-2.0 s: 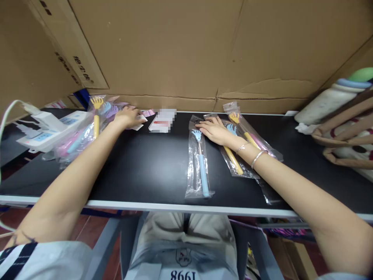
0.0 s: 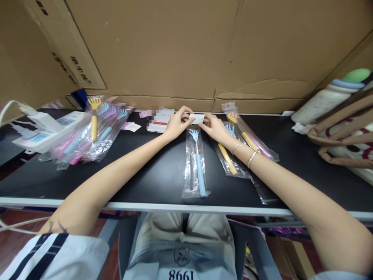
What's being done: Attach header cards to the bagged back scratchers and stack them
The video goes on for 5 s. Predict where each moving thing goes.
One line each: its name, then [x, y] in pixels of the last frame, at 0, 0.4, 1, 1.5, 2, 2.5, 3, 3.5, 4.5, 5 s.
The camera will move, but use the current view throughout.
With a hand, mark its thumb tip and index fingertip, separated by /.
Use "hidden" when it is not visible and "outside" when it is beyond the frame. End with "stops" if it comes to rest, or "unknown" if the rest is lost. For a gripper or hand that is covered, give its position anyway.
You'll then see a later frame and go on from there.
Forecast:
left hand: [195, 118]/[192, 115] [191, 120]/[191, 123] [190, 125]/[188, 125] [192, 126]/[190, 126] [190, 124]/[192, 123] [189, 122]/[192, 124] [188, 123]/[192, 127] [190, 125]/[193, 129] [193, 127]/[196, 132] [192, 127]/[195, 132]
right hand: [199, 124]/[198, 120] [201, 123]/[200, 124] [201, 122]/[197, 120] [201, 117]/[203, 117] [201, 115]/[204, 115] [201, 115]/[204, 117] [200, 117]/[202, 119] [201, 117]/[202, 120] [202, 123]/[204, 128] [200, 125]/[201, 129]

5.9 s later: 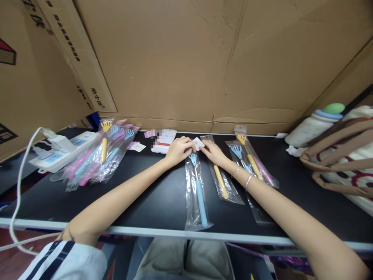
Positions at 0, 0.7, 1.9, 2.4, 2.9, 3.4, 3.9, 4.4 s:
pink and white header card: [198, 144] [197, 143] [194, 142] [194, 143] [194, 145] [194, 146] [193, 149] [193, 150]
left hand: [191, 148]/[194, 152] [190, 146]/[193, 149] [191, 142]/[192, 145] [190, 141]/[190, 144] [191, 142]/[195, 142] [191, 143]/[195, 142] [192, 144]/[196, 144] [190, 144]/[193, 142]
right hand: [198, 146]/[201, 150] [201, 145]/[201, 147] [200, 144]/[200, 142] [198, 144]/[200, 144] [198, 143]/[199, 144] stops

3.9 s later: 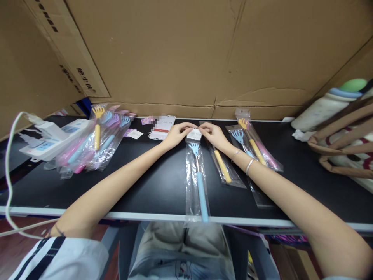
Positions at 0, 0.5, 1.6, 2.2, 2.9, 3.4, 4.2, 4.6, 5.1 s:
left hand: [193, 129]/[196, 129] [190, 129]/[194, 127] stops

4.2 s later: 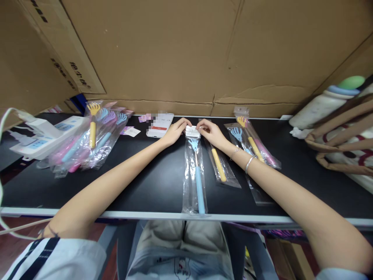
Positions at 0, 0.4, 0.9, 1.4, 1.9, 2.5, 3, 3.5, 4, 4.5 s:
left hand: [186, 124]/[190, 127] [188, 128]/[190, 127] [188, 128]/[190, 126] [190, 128]/[193, 126] [190, 129]/[192, 128] [189, 131]/[192, 127] [187, 132]/[192, 128] [188, 132]/[191, 128] [189, 131]/[192, 128] [191, 130]/[191, 128]

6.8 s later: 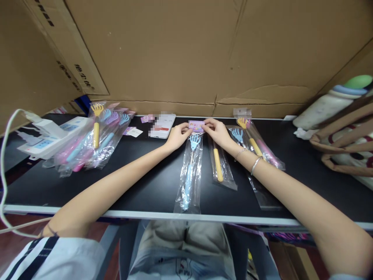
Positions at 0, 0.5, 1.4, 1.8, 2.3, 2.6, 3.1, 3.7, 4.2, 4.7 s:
right hand: [200, 126]/[202, 126] [200, 129]/[201, 132] [200, 129]/[202, 133] [199, 127]/[203, 132] [200, 126]/[205, 132] [199, 126]/[204, 131] [202, 131]/[200, 126] [200, 133]/[198, 132] [203, 133]/[198, 133] [206, 130]/[200, 132]

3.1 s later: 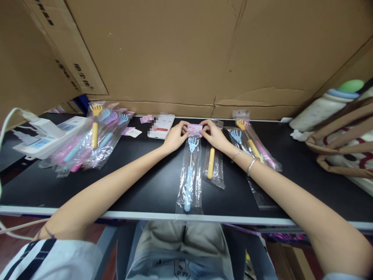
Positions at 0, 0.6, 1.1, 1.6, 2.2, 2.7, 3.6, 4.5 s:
bagged yellow back scratcher: [212, 154] [212, 154] [212, 154] [212, 154] [212, 154] [225, 152] [250, 145] [250, 145]
bagged blue back scratcher: [242, 146] [242, 146] [242, 146] [242, 146] [242, 146] [253, 160] [276, 158] [271, 152]
bagged yellow and pink back scratchers: [252, 145] [252, 145] [252, 145] [252, 145] [252, 145] [259, 148] [270, 136] [273, 144]
right hand: [201, 132]/[199, 127] [199, 134]/[197, 133] [202, 134]/[196, 134] [205, 131]/[199, 133] [207, 133]/[200, 134] [217, 144]/[222, 129] [240, 136]/[239, 130] [199, 132]/[196, 132]

